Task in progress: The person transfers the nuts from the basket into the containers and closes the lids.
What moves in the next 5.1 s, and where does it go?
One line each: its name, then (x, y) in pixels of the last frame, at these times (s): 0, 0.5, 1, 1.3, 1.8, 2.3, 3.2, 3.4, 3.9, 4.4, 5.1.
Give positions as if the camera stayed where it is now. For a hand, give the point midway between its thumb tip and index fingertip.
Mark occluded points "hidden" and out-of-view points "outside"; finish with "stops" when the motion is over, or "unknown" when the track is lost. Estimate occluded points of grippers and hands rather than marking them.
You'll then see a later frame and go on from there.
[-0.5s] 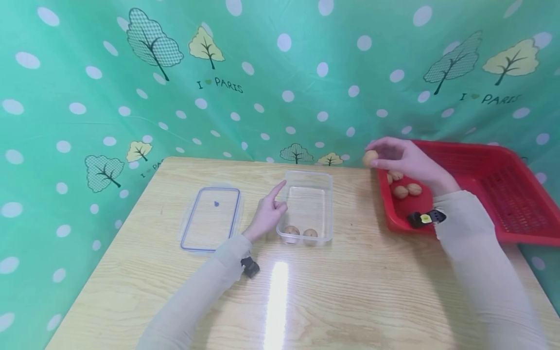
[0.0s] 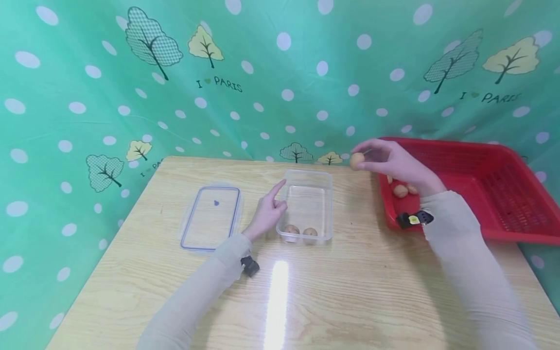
brown walnut: (357, 160) (344, 169) (334, 175) (329, 181) (320, 192) (307, 204) (300, 220) (304, 222) (296, 208) stops
right hand: (355, 159) (341, 166) (331, 175) (325, 180) (316, 193) (302, 204) (295, 222) (295, 219) (309, 205) (325, 207) (335, 209)

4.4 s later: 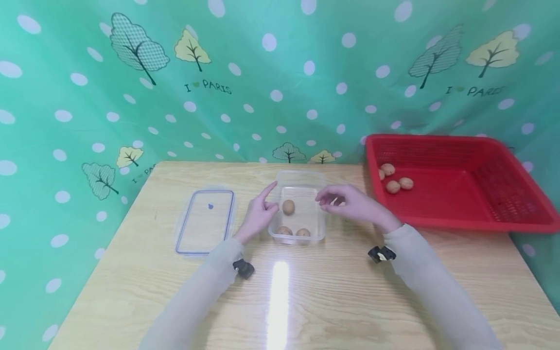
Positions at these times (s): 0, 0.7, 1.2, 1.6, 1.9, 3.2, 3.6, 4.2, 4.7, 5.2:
right hand: (317, 206) (327, 207) (338, 199) (357, 183) (369, 178) (402, 160) (399, 158) (404, 168) (402, 178) (403, 184)

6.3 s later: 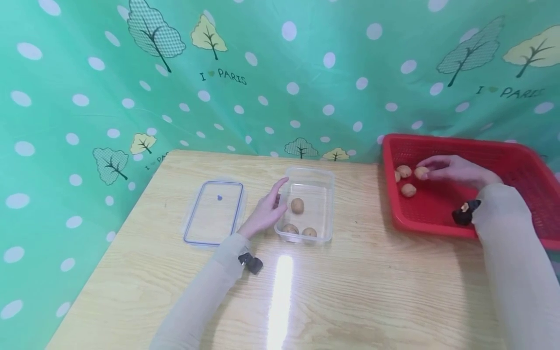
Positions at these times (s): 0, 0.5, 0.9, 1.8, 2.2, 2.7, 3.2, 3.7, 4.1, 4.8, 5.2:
brown walnut: (422, 173) (424, 162) (424, 157) (399, 159) (393, 160) (374, 165) (359, 174) (349, 181) (341, 188) (323, 205) (309, 211)
right hand: (422, 174) (425, 164) (424, 158) (399, 158) (392, 160) (372, 164) (357, 173) (346, 181) (338, 188) (319, 206) (305, 213)

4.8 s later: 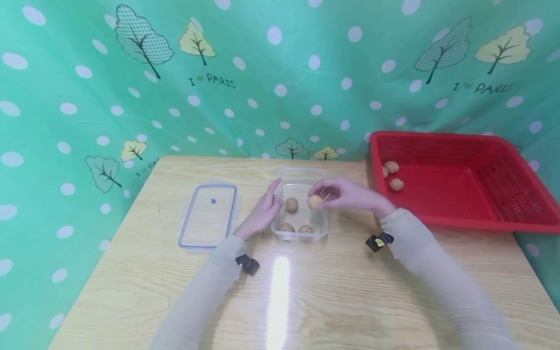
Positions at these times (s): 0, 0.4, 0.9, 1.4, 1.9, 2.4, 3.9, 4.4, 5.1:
brown walnut: (315, 202) (302, 209) (296, 220) (295, 219) (296, 214) stops
right hand: (311, 203) (298, 211) (290, 221) (290, 217) (304, 205) (317, 198) (363, 175) (378, 169) (392, 171)

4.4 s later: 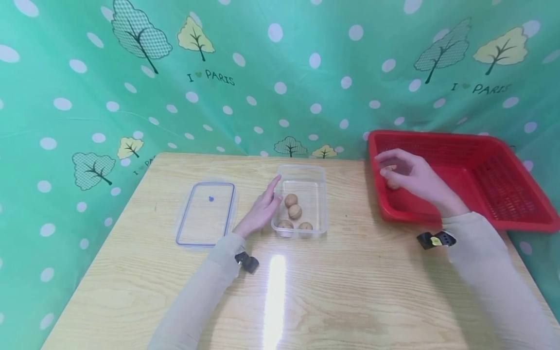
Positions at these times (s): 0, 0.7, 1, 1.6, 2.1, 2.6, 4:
brown walnut: (393, 184) (393, 184) (393, 184) (393, 184) (391, 183) (390, 198) (392, 184)
right hand: (377, 168) (390, 170) (394, 172) (391, 177) (390, 184) (384, 200) (391, 182)

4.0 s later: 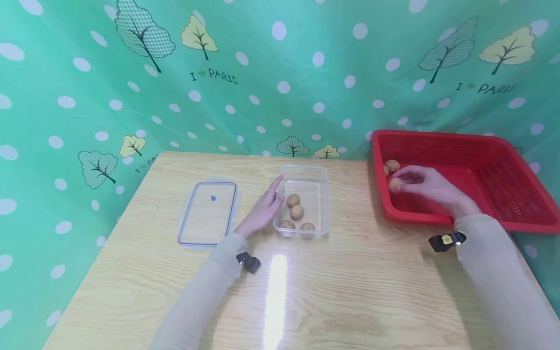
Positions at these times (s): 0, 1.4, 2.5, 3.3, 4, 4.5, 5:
brown walnut: (396, 185) (387, 178) (355, 187) (341, 195) (322, 205) (312, 210) (307, 214)
right hand: (394, 182) (385, 174) (353, 183) (338, 192) (318, 203) (307, 210) (303, 212)

